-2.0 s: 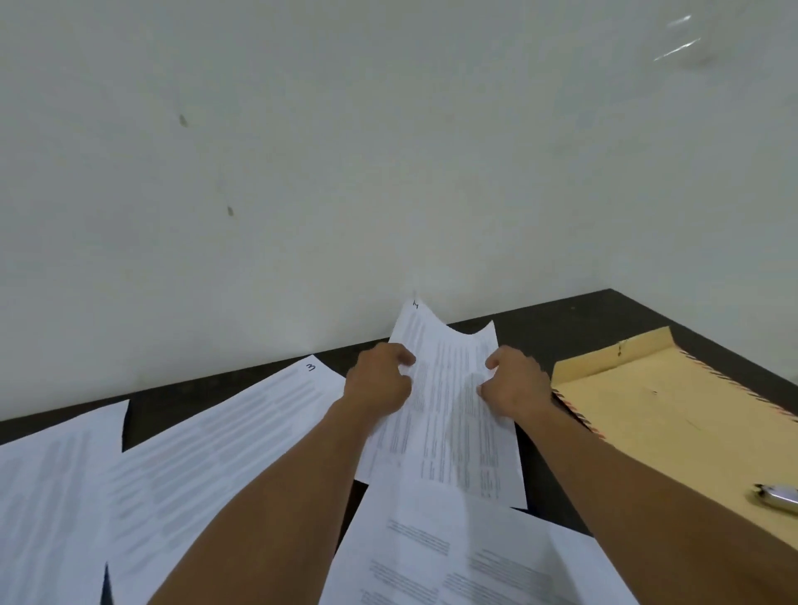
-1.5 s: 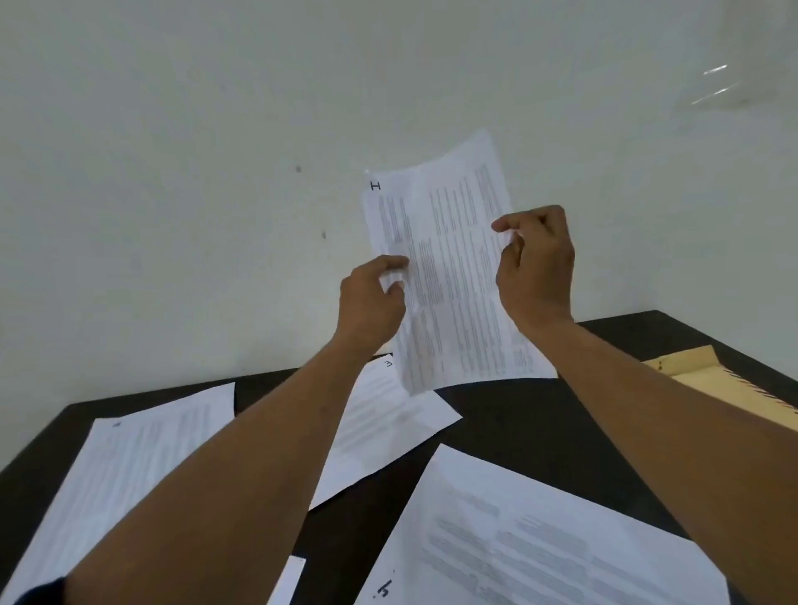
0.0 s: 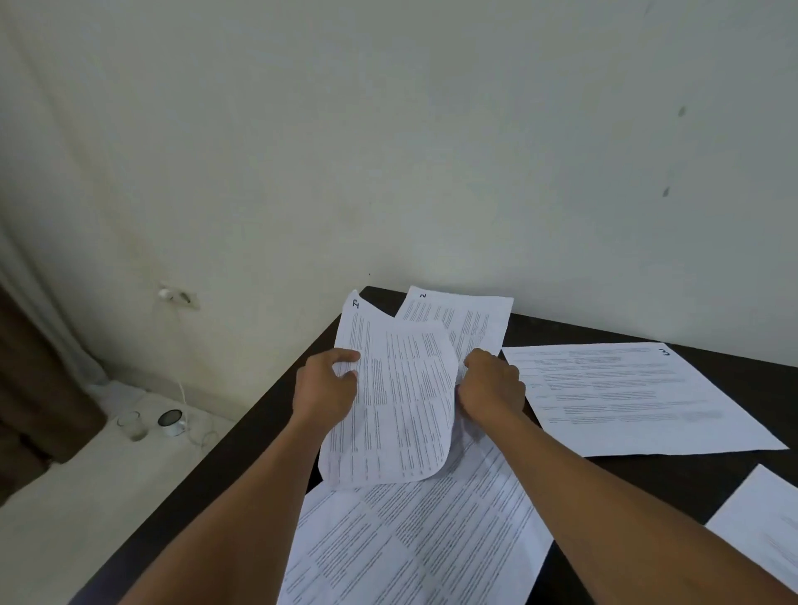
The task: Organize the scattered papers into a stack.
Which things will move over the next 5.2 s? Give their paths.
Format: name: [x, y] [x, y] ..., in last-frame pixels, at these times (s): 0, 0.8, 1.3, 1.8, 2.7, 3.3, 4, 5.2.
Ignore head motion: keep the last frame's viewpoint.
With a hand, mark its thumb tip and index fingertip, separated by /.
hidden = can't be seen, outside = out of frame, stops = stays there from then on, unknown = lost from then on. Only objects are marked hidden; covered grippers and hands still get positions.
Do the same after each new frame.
printed sheet marked 1 (top of the stack): [391, 399] [444, 322] [507, 283] [609, 358] [743, 417] outside [755, 396] outside
printed sheet marked 2: [459, 349] [438, 224] hidden hidden [654, 291] [796, 179] hidden hidden
printed sheet marked 3: [630, 397] [630, 397] [637, 396] [695, 379] outside outside hidden hidden
printed sheet marked 4: [763, 524] [763, 524] [763, 524] [763, 524] [763, 524] [763, 524] [763, 524] outside
left hand: [348, 368]/[351, 351] [405, 296]/[401, 279] [491, 234]/[491, 215] [549, 312]/[534, 288] [660, 380]/[635, 343] [751, 294]/[754, 248] [664, 395]/[647, 351] [696, 433]/[688, 408]
right hand: [467, 372]/[469, 368] [502, 314]/[509, 305] [615, 418]/[650, 408] [666, 436]/[677, 419] outside outside [775, 432]/[773, 425] outside

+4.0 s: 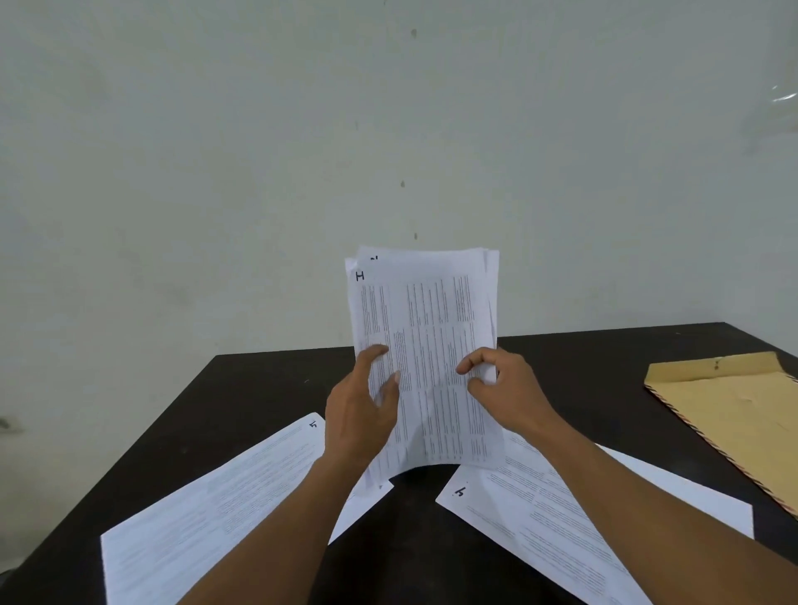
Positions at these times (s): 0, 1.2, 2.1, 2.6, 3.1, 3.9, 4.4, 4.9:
printed sheet marked 1 (top of the stack): [428, 362] [464, 399] [435, 420] [222, 490] [275, 480] [392, 437] [463, 340] [469, 358]
printed sheet marked 4: [580, 518] [557, 513] hidden hidden hidden hidden hidden hidden
printed sheet marked 5: [224, 518] [224, 518] [224, 518] outside [379, 531] [465, 465] hidden hidden
left hand: [399, 378]/[384, 350] [424, 396]/[424, 381] [392, 407]/[393, 390] [169, 482]/[172, 457] [219, 475]/[225, 452] [354, 422]/[356, 402] [426, 331]/[425, 310] [428, 375]/[434, 360]
right hand: [469, 381]/[462, 377] [595, 481]/[588, 468] [478, 369]/[481, 366] [336, 481]/[331, 479] [404, 474]/[429, 444] [455, 381]/[444, 370] [516, 324]/[495, 320] [523, 375]/[502, 379]

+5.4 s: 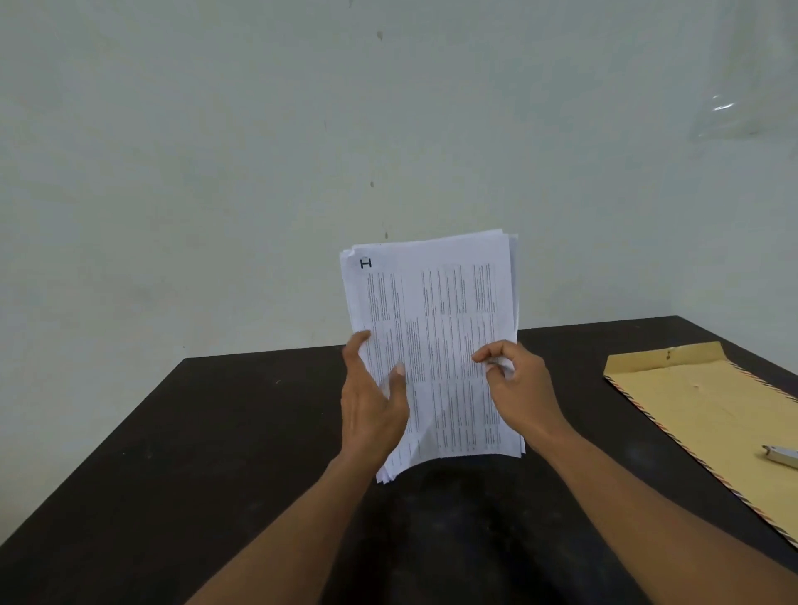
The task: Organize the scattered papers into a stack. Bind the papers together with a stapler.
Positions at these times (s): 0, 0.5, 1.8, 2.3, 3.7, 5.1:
printed sheet marked 1 (top of the stack): [439, 352] [452, 357] [457, 349] [469, 423] [548, 500] [620, 515]
grey and yellow stapler: [783, 457] [783, 457] [783, 457] [783, 457] [783, 457] [644, 363]
left hand: [400, 365]/[372, 333] [389, 302]/[387, 310] [388, 348]/[391, 332] [412, 349]/[424, 337] [507, 391]/[514, 374] [573, 399]/[583, 381]
right hand: [492, 367]/[478, 364] [495, 325]/[493, 316] [510, 361]/[491, 350] [514, 325]/[514, 311] [542, 385]/[521, 371] [622, 344]/[624, 350]

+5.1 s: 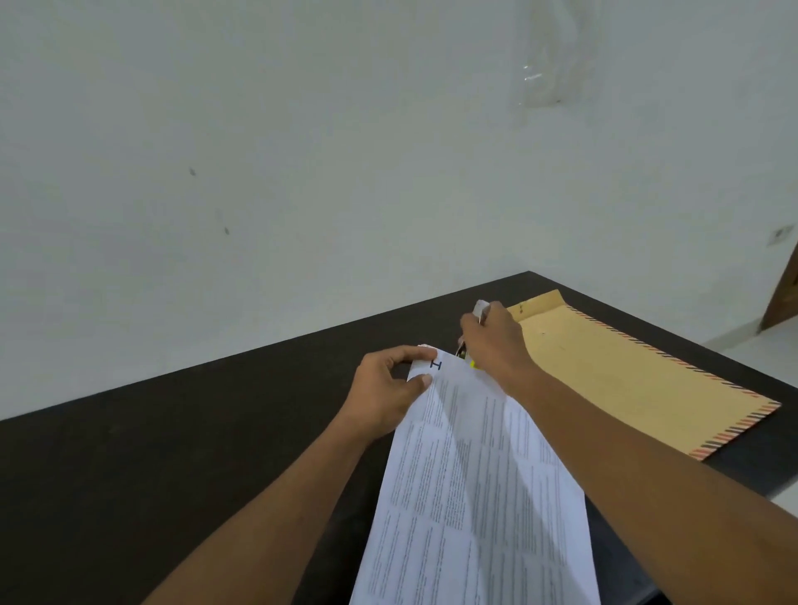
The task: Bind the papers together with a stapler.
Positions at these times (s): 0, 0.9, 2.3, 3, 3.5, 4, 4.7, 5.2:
printed sheet marked 1 (top of the stack): [476, 480] [398, 496] [359, 503] [354, 490] stops
grey and yellow stapler: [475, 332] [457, 358] [364, 440] [364, 440] [364, 440] [364, 440] [357, 451] [342, 415]
brown envelope with striped edges: [630, 374] [630, 374] [630, 374] [523, 382] [507, 405] [507, 399] [519, 377] [519, 377]
left hand: [429, 377]/[436, 357] [337, 399]/[338, 377] [285, 428]/[284, 411] [501, 377]/[497, 360] [506, 419]/[504, 406] [502, 426]/[492, 408] [292, 483]/[289, 464] [289, 481]/[283, 453]
right hand: [470, 312]/[474, 316] [454, 332]/[457, 344] [363, 401]/[390, 394] [553, 404]/[560, 408] [555, 394]/[546, 379] [542, 398]/[533, 374] [328, 460]/[358, 419] [346, 430]/[337, 414]

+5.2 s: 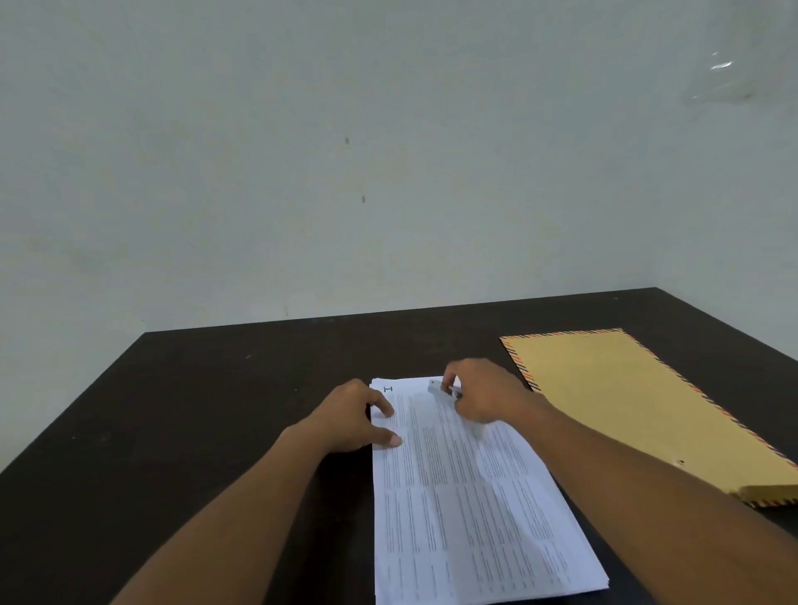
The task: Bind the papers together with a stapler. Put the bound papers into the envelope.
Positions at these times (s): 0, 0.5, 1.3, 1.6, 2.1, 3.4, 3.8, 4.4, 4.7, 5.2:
printed sheet marked 1 (top of the stack): [464, 480] [464, 480] [452, 485] [466, 487] [418, 393] outside outside outside outside outside
grey and yellow stapler: [451, 392] [415, 359] [426, 357] stops
brown envelope with striped edges: [630, 405] [630, 405] [630, 405] [630, 405] [630, 405] [583, 382] [594, 381] [600, 376] stops
left hand: [399, 439]/[392, 412] [396, 437]/[389, 410] [411, 450]/[392, 435] [411, 447]/[407, 437] [374, 381]/[377, 364] [688, 514]/[698, 502] [634, 492]/[651, 477] [699, 509]/[693, 449] [750, 535]/[740, 468] [719, 522]/[721, 452]
right hand: [453, 407]/[444, 390] [429, 362]/[408, 355] [479, 455]/[492, 434] [481, 454]/[495, 429] [491, 405]/[495, 394] outside outside outside outside outside

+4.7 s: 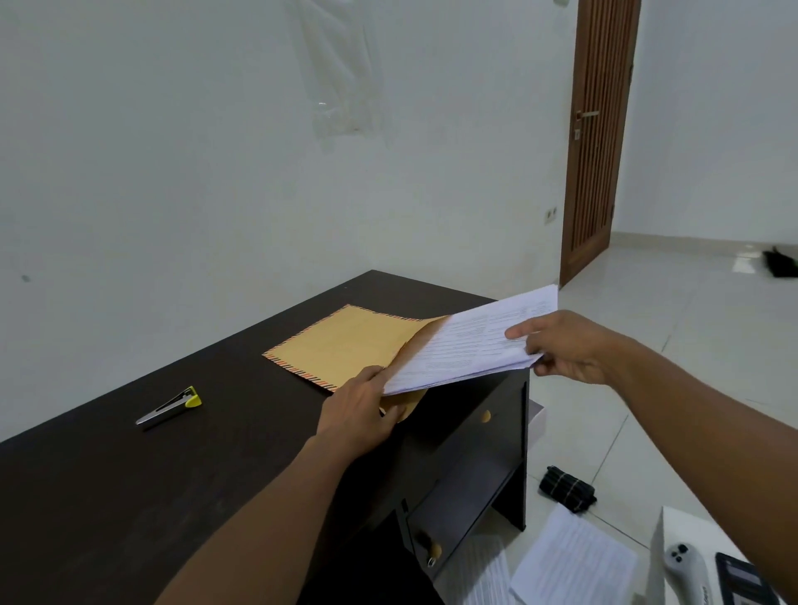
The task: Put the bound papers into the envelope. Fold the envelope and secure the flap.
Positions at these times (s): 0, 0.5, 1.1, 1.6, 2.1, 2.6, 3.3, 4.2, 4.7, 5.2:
printed sheet marked 1 (top of the stack): [468, 344] [417, 361] [366, 376] [352, 395] hidden hidden hidden hidden hidden hidden
brown envelope with striped edges: [352, 349] [345, 348] [322, 351] [314, 360] [320, 370] [392, 378] [367, 483] [336, 492] [334, 496] [362, 484]
left hand: [402, 404]/[393, 367] [385, 406]/[379, 362] [359, 409]/[347, 365] [348, 433]/[331, 400] [281, 428]/[277, 413] [286, 433]/[283, 422] [259, 427]/[258, 416] [260, 425]/[251, 410] [259, 423]/[253, 410] [261, 424]/[261, 406]
right hand: [522, 350]/[511, 339] [454, 347]/[448, 350] [397, 358]/[392, 350] [368, 358]/[370, 353] [345, 408]/[347, 402] [303, 426]/[324, 405] [290, 440]/[308, 445] [275, 388]/[281, 398] [272, 371]/[268, 368] [323, 396]/[323, 401]

